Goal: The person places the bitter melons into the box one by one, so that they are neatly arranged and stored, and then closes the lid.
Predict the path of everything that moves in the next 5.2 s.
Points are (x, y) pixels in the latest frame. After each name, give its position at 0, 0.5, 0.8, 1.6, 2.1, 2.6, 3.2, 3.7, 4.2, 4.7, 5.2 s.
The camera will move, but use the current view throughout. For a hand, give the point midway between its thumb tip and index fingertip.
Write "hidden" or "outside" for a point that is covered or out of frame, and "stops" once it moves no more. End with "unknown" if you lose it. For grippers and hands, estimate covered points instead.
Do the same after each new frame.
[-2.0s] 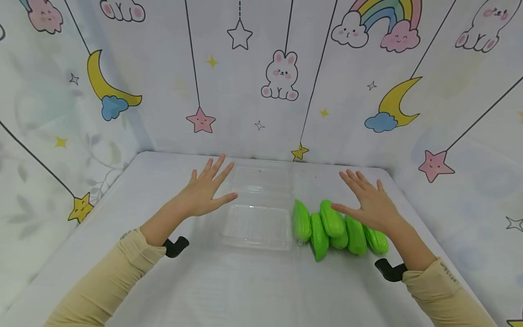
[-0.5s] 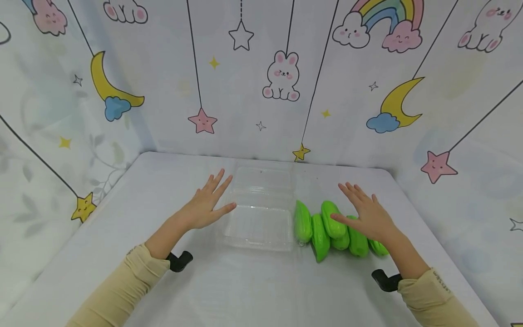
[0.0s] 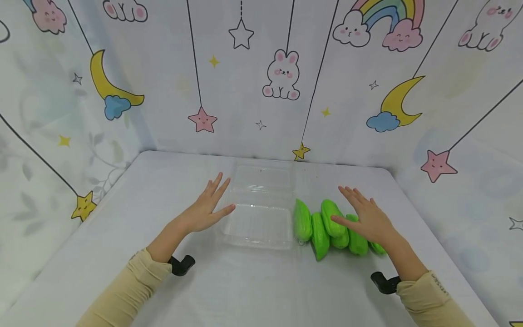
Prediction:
green bitter melon: (333, 219) (333, 219) (333, 219) (333, 219) (333, 219) (333, 219) (333, 219) (333, 218) (332, 215) (328, 213) (322, 212)

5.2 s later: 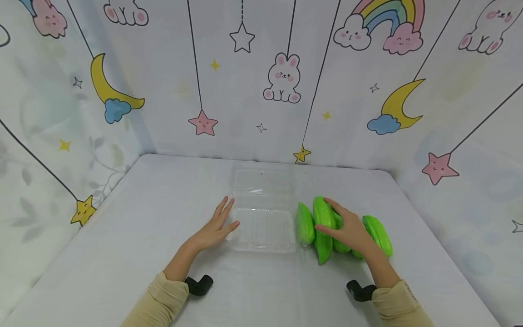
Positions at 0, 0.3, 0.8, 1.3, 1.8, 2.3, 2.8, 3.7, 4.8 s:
green bitter melon: (324, 215) (321, 215) (310, 216) (302, 216) (294, 216) (285, 218) (279, 219) (269, 221) (259, 224)
right hand: (322, 213) (320, 213) (309, 213) (300, 213) (292, 215) (282, 217) (277, 218) (266, 219) (254, 223)

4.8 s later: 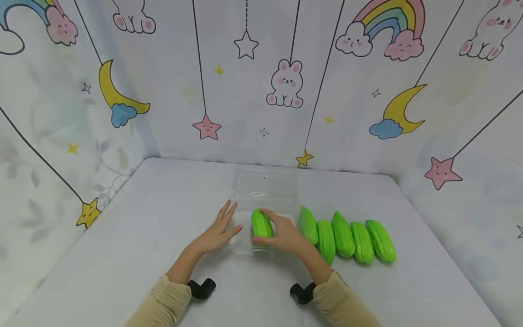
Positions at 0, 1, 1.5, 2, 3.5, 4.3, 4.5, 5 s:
green bitter melon: (261, 227) (253, 229) (249, 229) (247, 229) stops
right hand: (256, 226) (248, 226) (243, 227) (241, 226) (245, 226) (250, 226) (252, 226) (266, 224)

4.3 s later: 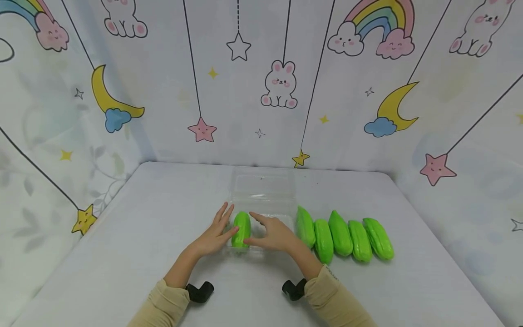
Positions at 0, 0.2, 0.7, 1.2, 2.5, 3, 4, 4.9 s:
right hand: (247, 227) (249, 227) (263, 225) unknown

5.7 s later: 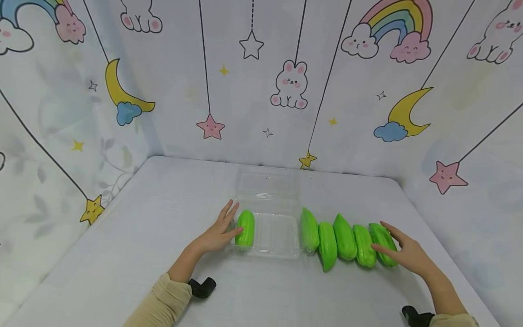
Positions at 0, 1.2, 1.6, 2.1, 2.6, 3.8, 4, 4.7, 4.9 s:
green bitter melon: (383, 244) (383, 245) (383, 245) (384, 243) (385, 238) (374, 231) (372, 229) (361, 226) (359, 226)
right hand: (380, 234) (384, 243) (383, 244) (384, 241) (385, 236) (374, 230) (372, 227) (362, 224) (360, 225)

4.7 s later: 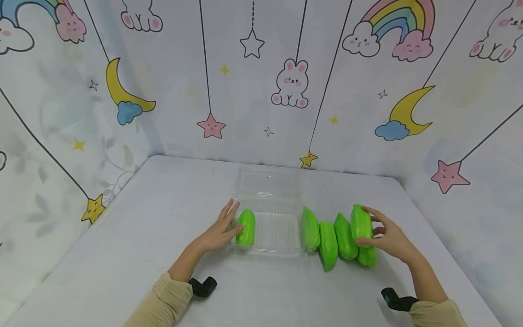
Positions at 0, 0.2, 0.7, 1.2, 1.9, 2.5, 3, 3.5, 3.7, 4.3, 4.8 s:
green bitter melon: (362, 225) (360, 226) (353, 227) (346, 226) (338, 224) (330, 222) (323, 220) (316, 217) (313, 216) (308, 216) (300, 216)
right hand: (363, 224) (361, 224) (354, 225) (345, 224) (338, 224) (329, 222) (322, 219) (315, 216) (313, 216) (307, 215) (300, 215)

